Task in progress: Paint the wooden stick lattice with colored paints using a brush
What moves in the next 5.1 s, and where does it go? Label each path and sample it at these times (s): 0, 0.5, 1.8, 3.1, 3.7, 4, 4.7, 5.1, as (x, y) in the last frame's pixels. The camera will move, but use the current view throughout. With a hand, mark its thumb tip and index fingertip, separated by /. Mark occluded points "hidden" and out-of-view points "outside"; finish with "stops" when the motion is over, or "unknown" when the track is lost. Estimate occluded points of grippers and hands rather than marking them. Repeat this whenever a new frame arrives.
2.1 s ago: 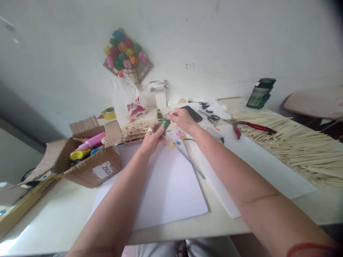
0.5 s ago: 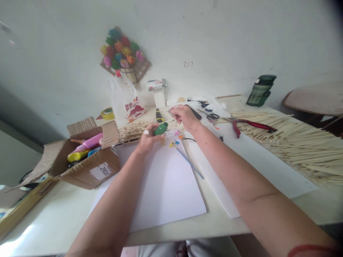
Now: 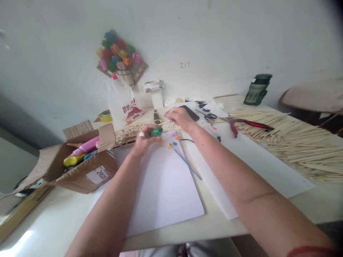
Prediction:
green paint bottle: (156, 132) (156, 130) hidden hidden (163, 126) stops

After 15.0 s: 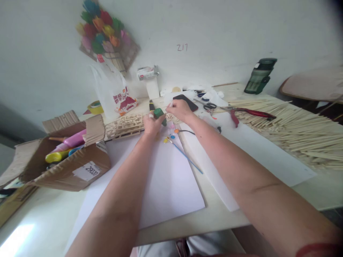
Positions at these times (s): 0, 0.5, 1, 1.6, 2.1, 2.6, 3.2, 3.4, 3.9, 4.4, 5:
right hand: (168, 109)/(167, 111) (184, 126)/(182, 123) (182, 126)/(180, 121) (164, 122)/(163, 117) (162, 120)/(164, 118) stops

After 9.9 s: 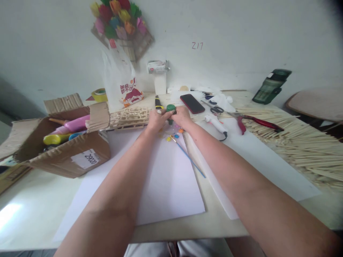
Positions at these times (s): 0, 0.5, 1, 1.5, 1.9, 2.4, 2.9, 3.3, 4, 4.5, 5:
left hand: (175, 112)/(166, 119) (174, 111)/(166, 119) (175, 108)/(165, 117) (174, 108)/(167, 117) (172, 109)/(167, 118) (173, 111)/(163, 120) (173, 109)/(169, 109) (172, 108)/(167, 109) (174, 108)/(169, 105) (174, 108)/(168, 105) (173, 110)/(170, 108)

